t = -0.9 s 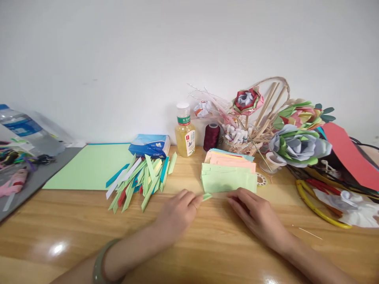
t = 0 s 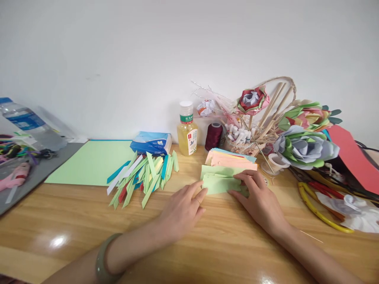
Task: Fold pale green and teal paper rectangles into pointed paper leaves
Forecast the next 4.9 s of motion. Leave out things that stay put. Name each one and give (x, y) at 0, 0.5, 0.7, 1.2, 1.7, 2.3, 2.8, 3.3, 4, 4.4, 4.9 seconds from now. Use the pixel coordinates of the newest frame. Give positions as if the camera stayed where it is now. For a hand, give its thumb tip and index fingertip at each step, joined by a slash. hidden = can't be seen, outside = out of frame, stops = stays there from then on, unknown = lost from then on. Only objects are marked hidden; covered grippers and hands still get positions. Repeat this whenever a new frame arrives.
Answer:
pale green paper rectangle: (225, 184) (225, 184) (219, 205) (218, 216) stops
left hand: (201, 207)/(207, 191) (199, 203)/(206, 178) (199, 201)/(207, 189) (206, 220)/(209, 224) (196, 219)/(200, 219) (197, 220)/(199, 219) (197, 216)/(199, 218) (199, 220)/(202, 213) (206, 228)/(204, 230) (204, 222)/(202, 231) (202, 223)/(200, 231)
right hand: (234, 187)/(234, 178) (242, 190)/(235, 181) (241, 208)/(230, 209) (234, 221)/(232, 229) (235, 216)/(236, 216) (236, 216)/(232, 213) (238, 223)/(239, 230) (240, 218)/(232, 208) (239, 212)/(235, 217) (235, 209)/(239, 217) (236, 210)/(241, 216)

